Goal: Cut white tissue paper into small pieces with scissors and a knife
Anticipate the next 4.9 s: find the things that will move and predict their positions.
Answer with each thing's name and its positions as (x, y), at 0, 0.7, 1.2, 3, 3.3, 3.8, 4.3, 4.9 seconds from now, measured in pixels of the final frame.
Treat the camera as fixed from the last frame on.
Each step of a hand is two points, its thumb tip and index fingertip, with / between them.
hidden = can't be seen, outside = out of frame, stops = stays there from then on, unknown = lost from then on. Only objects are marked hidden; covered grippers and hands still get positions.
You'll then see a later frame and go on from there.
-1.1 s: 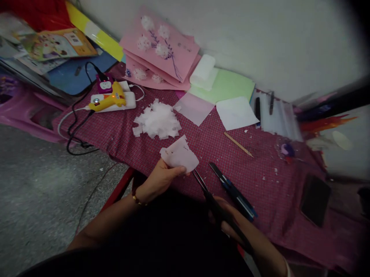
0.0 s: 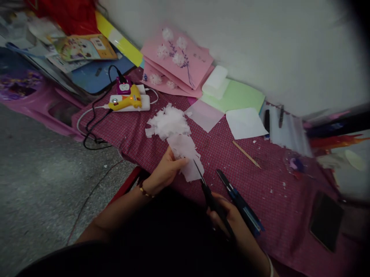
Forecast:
black-handled scissors: (209, 196) (203, 188) (203, 188) (194, 169) (199, 170) (225, 177) (233, 188) (246, 182)
white tissue paper sheet: (186, 156) (186, 153) (186, 155) (180, 148) (182, 152) (180, 152) (182, 155) (188, 171)
curled white tissue scrap: hidden hidden hidden hidden hidden (207, 152) (213, 166) (207, 168)
left hand: (190, 161)/(184, 141) (195, 163)/(187, 147) (195, 165)/(189, 152) (184, 143)/(183, 145) (186, 147)/(185, 148) (169, 133)/(179, 133) (176, 141)/(183, 126) (183, 152)/(182, 147)
right hand: (206, 209)/(202, 198) (207, 202)/(196, 189) (201, 200)/(195, 187) (199, 180)/(184, 178) (202, 178)/(191, 177) (231, 188)/(215, 177) (249, 194)/(229, 184) (262, 196)/(234, 180)

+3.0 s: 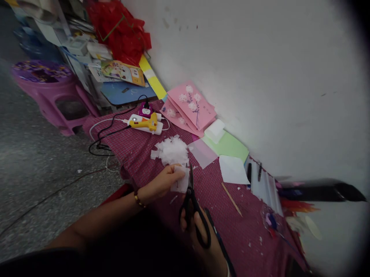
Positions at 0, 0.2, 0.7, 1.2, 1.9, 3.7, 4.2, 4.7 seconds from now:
black-handled scissors: (191, 202) (194, 203) (214, 217) (220, 230) (231, 227) hidden hidden (185, 229)
white tissue paper sheet: (181, 178) (183, 182) (181, 182) (185, 185) (182, 202) (201, 190) (178, 183) (181, 179)
curled white tissue scrap: hidden hidden (201, 187) (203, 203) (198, 203) stops
left hand: (187, 175)/(184, 176) (189, 179)/(186, 179) (177, 162)/(184, 165) (184, 172)/(191, 161) (183, 182)/(183, 178) (188, 172)/(200, 171) (180, 163)/(190, 162) (183, 157)/(185, 158)
right hand: (195, 214)/(179, 209) (196, 213)/(184, 209) (219, 230)/(205, 215) (233, 240)/(217, 226) (244, 245)/(221, 222) unknown

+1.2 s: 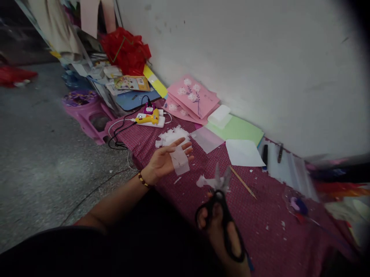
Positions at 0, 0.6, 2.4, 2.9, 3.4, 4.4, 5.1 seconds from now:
black-handled scissors: (219, 202) (231, 198) hidden hidden (183, 198) hidden hidden
white tissue paper sheet: (179, 160) (182, 178) (189, 159) (174, 159) (171, 152) (177, 165) (174, 138)
left hand: (177, 149)/(185, 140) (181, 161)/(182, 158) (178, 146)/(190, 145) (175, 143)/(184, 141) (173, 134)/(174, 134) (174, 152)/(184, 156) (174, 127)/(180, 128)
right hand: (232, 209)/(217, 198) (243, 213)/(222, 195) unknown

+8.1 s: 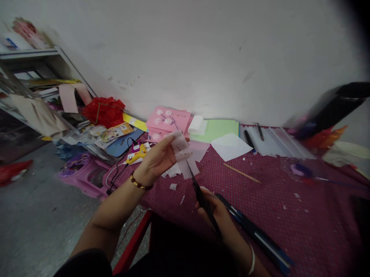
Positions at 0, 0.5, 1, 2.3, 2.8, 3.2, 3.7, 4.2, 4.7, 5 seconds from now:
white tissue paper sheet: (184, 155) (184, 157) (185, 159) (186, 161) (184, 161) (183, 163) (186, 168) (184, 170) (183, 172) (182, 174)
left hand: (173, 135)/(181, 134) (175, 138)/(183, 138) (180, 147)/(189, 147) (181, 149)/(188, 149) (182, 150)/(187, 149) (185, 159)/(186, 150) (186, 165)/(183, 163) unknown
right hand: (195, 208)/(194, 193) (196, 212)/(193, 191) (196, 209)/(193, 195) (200, 207)/(197, 191) (198, 204)/(198, 191) (199, 205)/(195, 197) (204, 208)/(197, 209) (201, 210)/(195, 203) (197, 213)/(193, 203) (194, 210)/(194, 208)

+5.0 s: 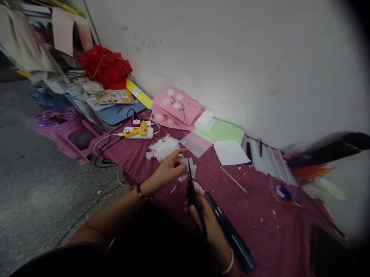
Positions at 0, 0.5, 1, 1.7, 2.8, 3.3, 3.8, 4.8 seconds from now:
black-handled scissors: (191, 192) (183, 186) (193, 189) (211, 190) (166, 171) (159, 172) (170, 165) (167, 164)
white tissue paper sheet: (184, 166) (174, 158) (160, 147) (193, 169) (160, 149) (154, 147) (157, 140) (163, 145)
left hand: (188, 166)/(190, 152) (178, 160)/(182, 148) (162, 146)/(161, 148) (194, 174)/(193, 176) (154, 144)/(155, 140) (151, 148)/(156, 143) (151, 142)/(154, 136) (161, 144)/(160, 142)
right hand: (189, 204)/(187, 200) (178, 195)/(179, 188) (205, 193)/(184, 189) (227, 204)/(199, 195) (166, 175)/(159, 174) (150, 175)/(155, 161) (169, 168)/(163, 173) (169, 170)/(161, 173)

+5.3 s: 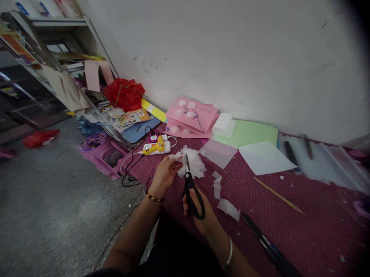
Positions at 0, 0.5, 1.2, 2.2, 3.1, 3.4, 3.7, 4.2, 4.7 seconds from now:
black-handled scissors: (189, 182) (187, 184) (187, 183) (189, 182) (234, 208) (261, 217) (268, 220) (266, 220) (243, 217)
narrow white tissue strip: (217, 185) (217, 185) (217, 185) (217, 185) (217, 185) (217, 185) (217, 185) (203, 165) (186, 169)
left hand: (177, 158)/(174, 158) (180, 153)/(178, 153) (179, 161)/(176, 155) (179, 159)/(175, 154) (181, 156)/(179, 156) (198, 169)/(201, 166) (215, 178)/(228, 180) (204, 161)/(202, 157) (190, 171)/(186, 168)
right hand: (190, 188)/(187, 195) (189, 191)/(183, 197) (193, 191)/(181, 190) (195, 189)/(184, 188) (253, 224)/(224, 210) (274, 237)/(251, 220) (281, 242)/(254, 222) (277, 243)/(251, 223) (250, 237)/(230, 215)

